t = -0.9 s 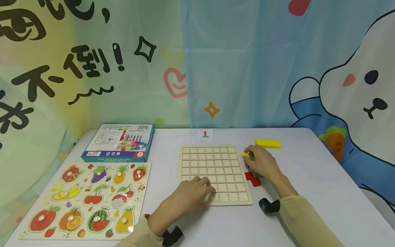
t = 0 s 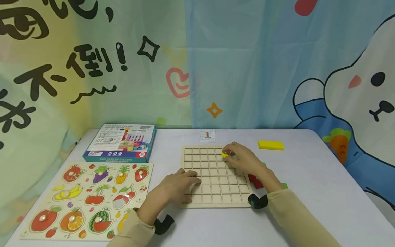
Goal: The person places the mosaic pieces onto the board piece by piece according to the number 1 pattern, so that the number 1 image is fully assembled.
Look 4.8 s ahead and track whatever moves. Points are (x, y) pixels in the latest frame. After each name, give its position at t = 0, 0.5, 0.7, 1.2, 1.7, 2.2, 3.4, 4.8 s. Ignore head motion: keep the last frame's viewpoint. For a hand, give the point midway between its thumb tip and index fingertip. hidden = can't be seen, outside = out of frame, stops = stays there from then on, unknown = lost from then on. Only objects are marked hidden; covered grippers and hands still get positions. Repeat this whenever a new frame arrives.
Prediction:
yellow triangular mosaic tile: (224, 156) (213, 155) (211, 156) (205, 158) stops
right hand: (228, 154) (217, 155) (214, 155) (210, 156) (208, 157) (208, 157) (233, 155) (255, 166)

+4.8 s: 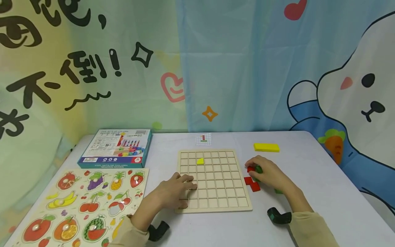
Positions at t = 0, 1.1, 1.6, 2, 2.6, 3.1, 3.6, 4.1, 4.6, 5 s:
red square mosaic tile: (251, 169) (243, 163) (235, 162) (231, 161) (223, 159) (215, 157) (209, 159) stops
right hand: (251, 168) (243, 162) (235, 160) (232, 161) (224, 160) (217, 159) (212, 160) stops

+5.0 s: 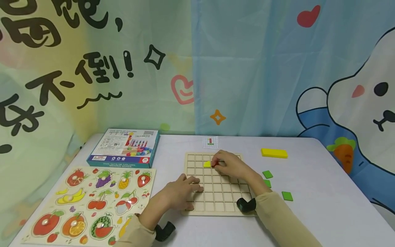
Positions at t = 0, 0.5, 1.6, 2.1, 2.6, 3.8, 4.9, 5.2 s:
red square mosaic tile: (262, 193) (262, 193) (262, 193) (263, 193) (263, 194) (250, 182) (234, 171) (229, 169)
left hand: (204, 197) (203, 197) (200, 189) stops
right hand: (217, 165) (229, 167) (258, 182) (265, 191) (266, 191) (251, 182) (237, 169) (233, 166)

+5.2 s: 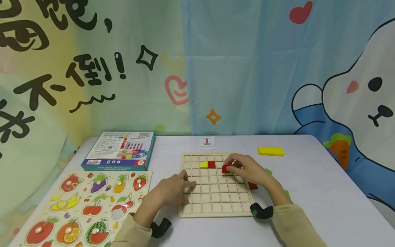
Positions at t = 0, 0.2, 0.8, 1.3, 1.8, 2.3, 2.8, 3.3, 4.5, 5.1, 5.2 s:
red square mosaic tile: (226, 169) (223, 169) (214, 171) stops
red square mosaic tile: (253, 186) (253, 186) (253, 186) (253, 186) (253, 186) (253, 186) (253, 186) (253, 186) (252, 184) (252, 178) (251, 177)
right hand: (229, 166) (226, 166) (218, 166) (217, 167) (217, 168) (219, 166) (232, 167) (242, 172) (254, 184) (254, 177) (254, 176)

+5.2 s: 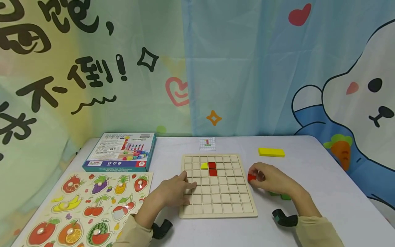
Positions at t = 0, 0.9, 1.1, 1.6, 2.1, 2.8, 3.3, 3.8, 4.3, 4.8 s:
red square mosaic tile: (251, 178) (240, 174) (238, 175) (231, 174) (221, 176) (214, 179) stops
right hand: (254, 177) (243, 175) (240, 175) (234, 174) (225, 176) (218, 178) (217, 180) (218, 180) (221, 176) (237, 172)

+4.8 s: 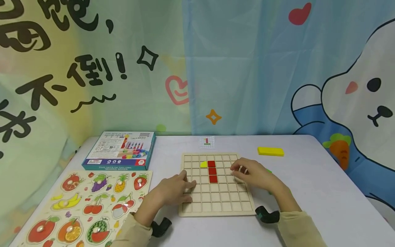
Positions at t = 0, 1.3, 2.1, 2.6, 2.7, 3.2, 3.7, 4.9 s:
green square mosaic tile: (269, 172) (267, 172) (254, 168) (241, 170) (239, 170) (227, 173) (216, 179) (208, 187)
right hand: (236, 171) (266, 172) (256, 167) (243, 168) (241, 169) (228, 172) (218, 178) (208, 189)

